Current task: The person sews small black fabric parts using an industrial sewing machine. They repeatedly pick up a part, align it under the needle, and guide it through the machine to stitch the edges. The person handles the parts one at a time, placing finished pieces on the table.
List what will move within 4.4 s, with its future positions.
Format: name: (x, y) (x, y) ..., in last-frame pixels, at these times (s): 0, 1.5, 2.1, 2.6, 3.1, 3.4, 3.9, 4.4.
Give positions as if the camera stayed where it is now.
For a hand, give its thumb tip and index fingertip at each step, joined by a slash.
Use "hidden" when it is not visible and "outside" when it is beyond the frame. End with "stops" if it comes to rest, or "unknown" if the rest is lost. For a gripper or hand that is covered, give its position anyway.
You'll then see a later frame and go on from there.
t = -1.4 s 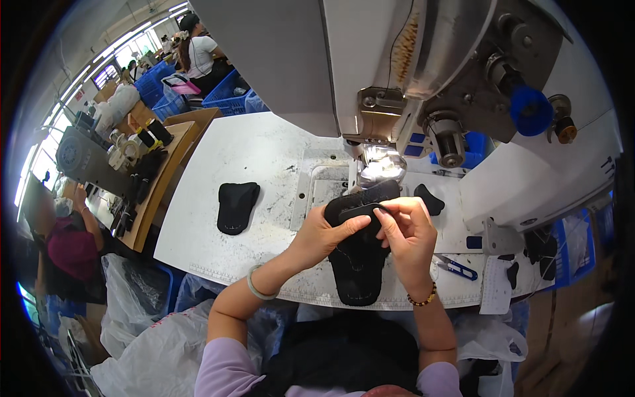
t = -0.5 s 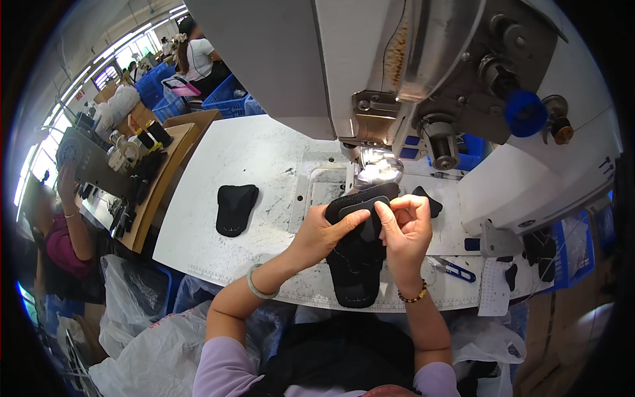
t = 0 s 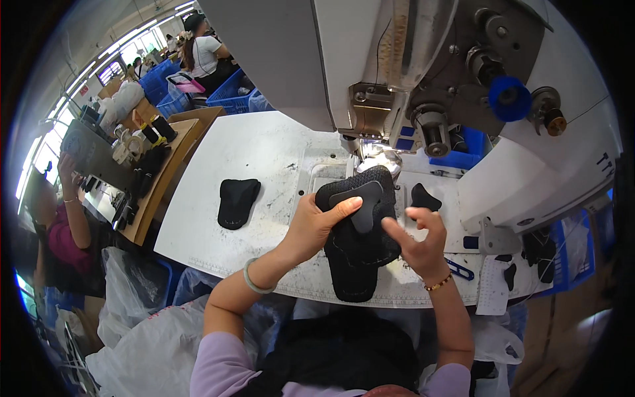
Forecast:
black mesh shoe tongue with patch: (361, 215) (354, 186) (356, 187) (357, 184) (355, 175) (354, 174) (349, 177) (353, 180)
left hand: (357, 200)/(361, 201) (350, 162)/(354, 157) (349, 160)/(352, 148) (345, 164)/(349, 150) (346, 160)/(354, 159) (350, 162)/(357, 160) (325, 170)/(343, 176) (345, 167)/(352, 160)
right hand: (397, 224)/(388, 217) (379, 208)/(364, 180) (381, 212)/(363, 181) (393, 204)/(378, 185) (372, 200)/(361, 183) (386, 198)/(374, 186) (401, 188)/(386, 177) (404, 190)/(397, 186)

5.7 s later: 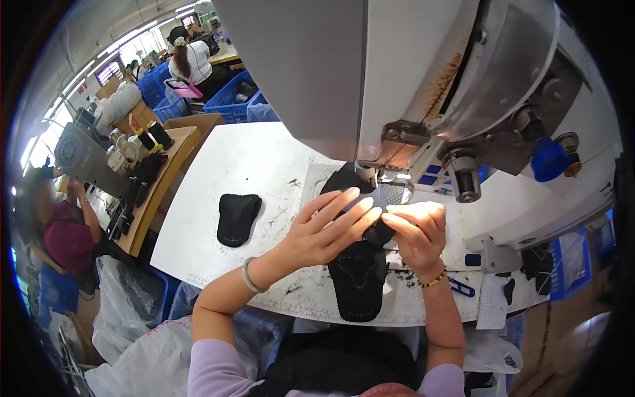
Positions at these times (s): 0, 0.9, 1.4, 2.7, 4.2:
black mesh shoe tongue with patch: (365, 201) (372, 202) (366, 196) (376, 198) (375, 216)
left hand: (355, 225)/(369, 213) (350, 208)/(369, 197) (352, 193)/(359, 184) (346, 207)/(363, 194) (351, 227)/(367, 200)
right hand: (390, 223)/(387, 216) (387, 224)/(381, 217) (382, 216)/(379, 199) (381, 219)/(381, 206) (386, 237)/(388, 234)

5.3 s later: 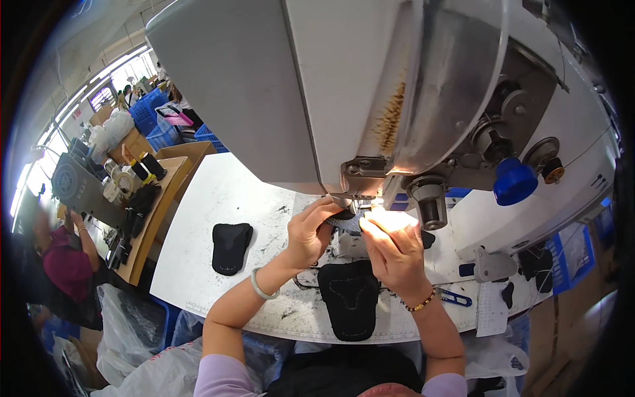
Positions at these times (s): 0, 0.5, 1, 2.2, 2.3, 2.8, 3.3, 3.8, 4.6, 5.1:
black mesh shoe tongue with patch: (347, 218) (351, 219) (352, 222) (340, 241) (341, 242) (361, 240) (354, 233) (349, 230) (248, 216) (252, 241)
left hand: (332, 218)/(341, 207) (322, 222)/(341, 211) (325, 224)/(332, 204) (333, 224)/(339, 215) (335, 224)/(341, 214) (358, 237)/(355, 224) (350, 221)/(347, 210) (334, 210)/(343, 205) (237, 206)/(244, 206) (244, 233)/(232, 228)
right hand: (365, 240)/(360, 227) (366, 236)/(365, 221) (367, 234)/(367, 221) (372, 248)/(364, 238) (375, 249)/(368, 239) (382, 241)/(386, 222) (400, 235)/(384, 223) (388, 243)/(380, 233) (436, 210)/(433, 201) (432, 225)/(434, 213)

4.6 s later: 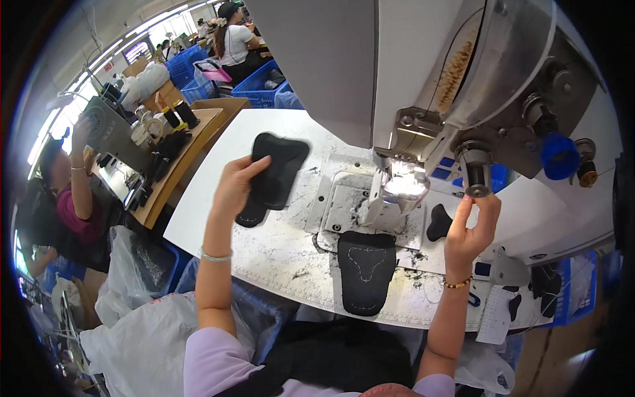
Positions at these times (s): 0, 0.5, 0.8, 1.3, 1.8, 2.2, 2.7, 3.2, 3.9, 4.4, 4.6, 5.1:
black mesh shoe tongue with patch: (277, 170) (275, 198) stops
black mesh shoe tongue: (366, 271) (366, 271) (381, 270) (388, 275) (388, 248) (379, 244) (386, 247) (382, 202) (393, 193) (397, 189) (394, 185) (387, 178)
small black T-shaped patch: (439, 222) (439, 222) (439, 221) (441, 216) (388, 237) (383, 234) (386, 233) (372, 177) (376, 179) (382, 182) (378, 180) (373, 177)
left hand: (267, 159)/(274, 160) (269, 189)/(257, 182) (358, 270)/(362, 241) (355, 251)/(350, 242) (377, 231)/(382, 219) (379, 235)/(384, 221) (379, 227)/(384, 216) (367, 167)/(374, 166) (374, 164)/(378, 162) (377, 181)/(379, 178) (377, 181)/(379, 175) (373, 171)/(378, 162)
right hand: (467, 197)/(466, 186) (459, 214)/(462, 201) (439, 226)/(448, 215) (444, 216)/(451, 208) (396, 238)/(412, 233) (392, 234)/(412, 229) (400, 260)/(385, 262) (392, 222)/(382, 192) (384, 219)/(390, 190) (393, 222)/(395, 199) (390, 223)/(393, 199) (408, 225)/(393, 196)

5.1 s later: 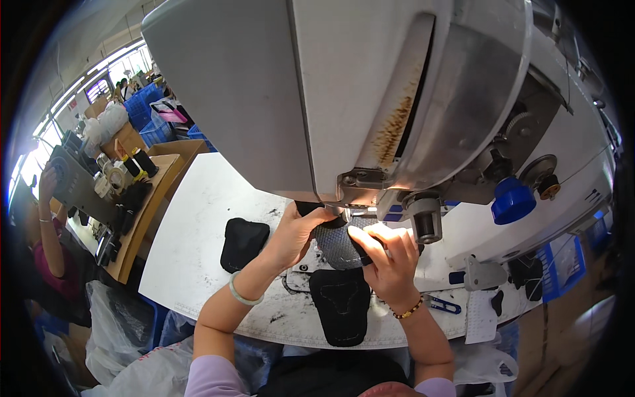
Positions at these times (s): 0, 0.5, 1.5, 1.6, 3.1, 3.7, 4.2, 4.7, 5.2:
black mesh shoe tongue: (338, 233) (339, 232) (333, 230) (332, 229) (337, 239) (339, 235) (354, 238) (349, 239) (340, 229)
small black T-shaped patch: (331, 217) (328, 216) (324, 215) (323, 215) (337, 233) (343, 234) (354, 236) (350, 232) (342, 220)
left hand: (330, 210)/(334, 200) (326, 216)/(330, 205) (311, 221)/(329, 224) (304, 219)/(326, 224) (316, 234)/(324, 232) (316, 251)/(330, 230) (329, 259)/(348, 242) (328, 245)/(344, 234) (321, 225)/(333, 216)
right hand: (373, 256)/(353, 233) (378, 254)/(362, 236) (386, 238)/(371, 230) (385, 236)/(371, 228) (360, 258)/(357, 255) (363, 255)/(360, 254) (374, 256)/(369, 249) (370, 252)/(361, 243) (357, 244)/(352, 233)

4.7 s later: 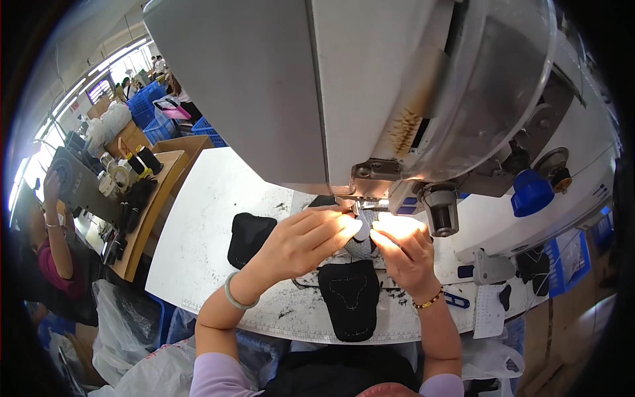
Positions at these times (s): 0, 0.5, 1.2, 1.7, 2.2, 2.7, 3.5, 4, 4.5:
black mesh shoe tongue: (359, 232) (350, 222) (351, 219) (357, 222) (359, 218) (358, 242) (357, 238) (355, 226) (351, 217)
small black T-shaped patch: (360, 225) (352, 213) (351, 214) (357, 220) (357, 215) (354, 239) (356, 231) (355, 220) (349, 211)
left hand: (338, 239)/(355, 228) (330, 218)/(342, 209) (332, 219)/(342, 211) (331, 229)/(344, 220) (337, 238)/(349, 221) (331, 251)/(351, 228) (337, 244)/(352, 219) (337, 229)/(349, 214) (337, 215)/(344, 207)
right hand: (380, 246)/(371, 237) (366, 238)/(361, 227) (365, 239)/(364, 226) (367, 239)/(365, 229) (370, 229)/(372, 218) (369, 251)/(372, 247) (372, 254)/(370, 246) (375, 242)/(368, 231) (371, 239)/(368, 226)

